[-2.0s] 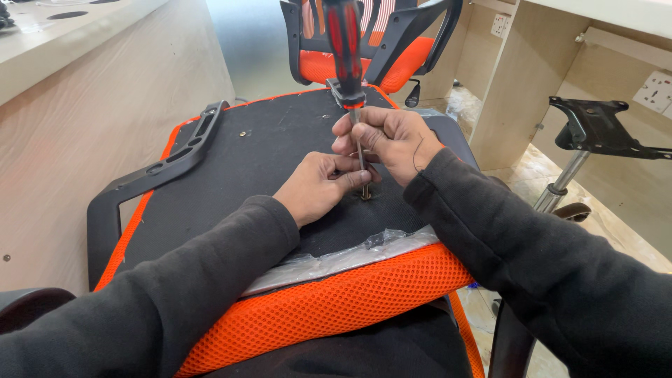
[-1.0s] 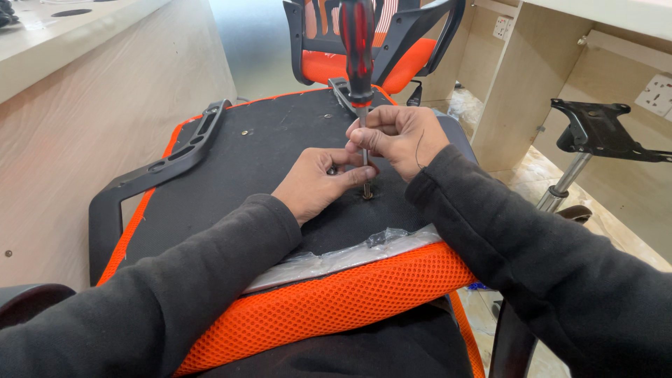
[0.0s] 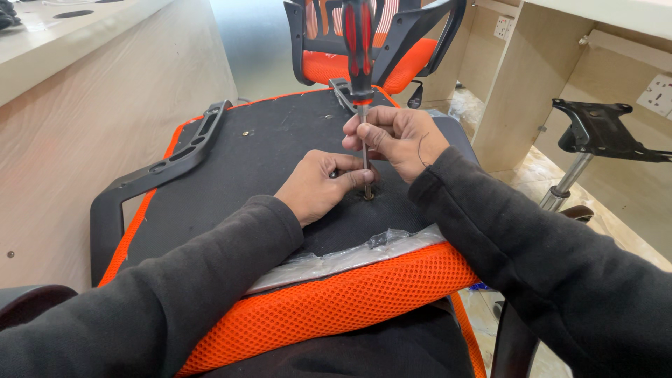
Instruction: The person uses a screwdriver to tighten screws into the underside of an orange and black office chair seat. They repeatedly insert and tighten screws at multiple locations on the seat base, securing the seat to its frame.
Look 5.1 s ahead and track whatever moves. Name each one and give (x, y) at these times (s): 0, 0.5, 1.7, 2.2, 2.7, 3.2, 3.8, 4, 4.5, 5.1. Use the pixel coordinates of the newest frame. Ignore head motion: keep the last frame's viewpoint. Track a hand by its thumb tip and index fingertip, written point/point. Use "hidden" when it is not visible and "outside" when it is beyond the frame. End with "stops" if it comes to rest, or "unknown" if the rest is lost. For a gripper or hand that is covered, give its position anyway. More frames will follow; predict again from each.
left hand: (374, 176)/(380, 173) (370, 181)/(368, 182) (373, 177)/(382, 170) (371, 175)/(376, 168) (371, 177)/(379, 169) (373, 177)/(380, 174) stops
right hand: (360, 127)/(351, 128) (353, 143)/(360, 135) (359, 132)/(352, 131) (359, 133)/(365, 134) (362, 128)/(356, 131) (357, 133)/(364, 137) (358, 136)/(363, 136) (360, 136)/(361, 130) stops

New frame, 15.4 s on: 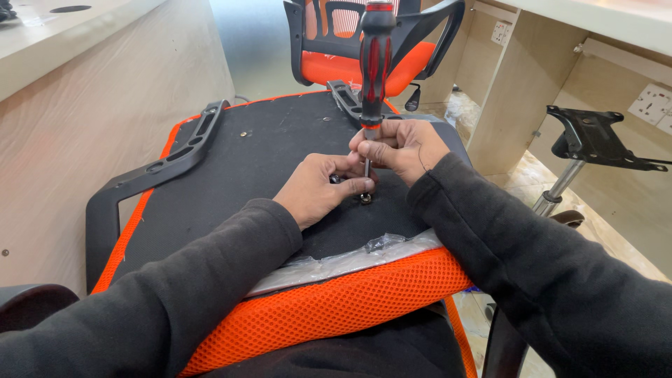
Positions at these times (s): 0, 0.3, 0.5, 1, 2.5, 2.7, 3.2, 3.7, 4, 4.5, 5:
dark metal screw: (335, 178) (335, 178) (334, 178) (333, 180) (336, 177) (336, 177) (337, 178) (335, 180) (338, 181) (339, 177) (316, 180)
left hand: (369, 186)/(375, 176) (370, 186)/(375, 179) (369, 187)/(373, 182) (370, 186)/(376, 180) (367, 188)/(372, 179) (371, 191)/(370, 183) (368, 192)/(369, 183) (366, 190)/(373, 185) (368, 197)/(371, 190) (368, 194)/(372, 186) (345, 183)/(346, 187)
right hand: (363, 147)/(357, 142) (365, 148)/(355, 146) (359, 152)/(369, 148) (362, 147)/(355, 143) (369, 146)/(357, 149) (363, 150)/(361, 151) (363, 152)/(357, 156) (364, 151)/(359, 150) (361, 158)/(361, 153) (374, 119)/(356, 109) (359, 110)/(352, 98)

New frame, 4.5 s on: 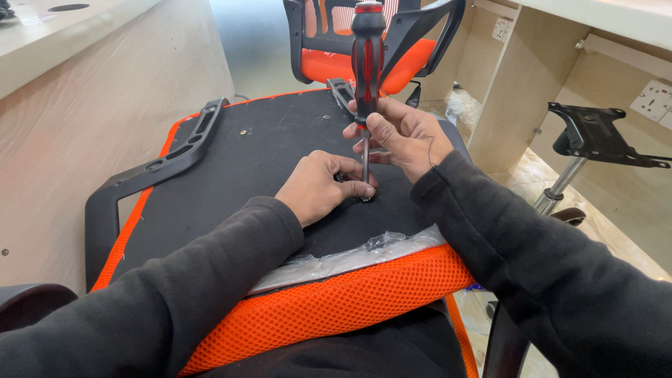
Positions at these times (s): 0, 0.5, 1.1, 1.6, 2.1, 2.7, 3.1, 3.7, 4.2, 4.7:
red and black screwdriver: (366, 106) (360, 97) (302, 173) (284, 174) (319, 170) stops
dark metal screw: (339, 176) (317, 180) (253, 187) (203, 192) (221, 200) (238, 214) (251, 224) (250, 227) (249, 231) (242, 220)
left hand: (369, 193)/(373, 185) (345, 182)/(346, 186) (215, 191)/(222, 160) (215, 197)/(221, 167) (215, 193)/(209, 154) (222, 220)/(203, 141) (218, 229)/(229, 211) (241, 236)/(246, 220) (221, 220)/(237, 206) (222, 217)/(234, 204)
right hand: (374, 119)/(356, 108) (359, 109)/(352, 98) (307, 187)/(304, 165) (266, 191)/(266, 167) (243, 177)/(237, 162) (228, 208)/(228, 200) (247, 211)/(239, 210) (238, 228)/(248, 213) (236, 233)/(253, 216) (238, 246)/(242, 214)

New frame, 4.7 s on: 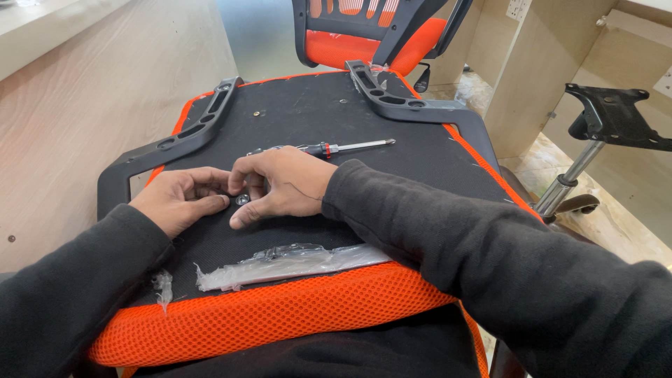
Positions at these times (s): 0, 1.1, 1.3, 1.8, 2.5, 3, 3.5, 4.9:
dark metal screw: (243, 201) (247, 197) (233, 222) (234, 201) (245, 199) stops
right hand: (237, 227)/(243, 194) (239, 223)/(244, 200) (242, 218)/(241, 212) (244, 208)/(235, 200) (250, 215)/(255, 205) (245, 220)/(261, 207) stops

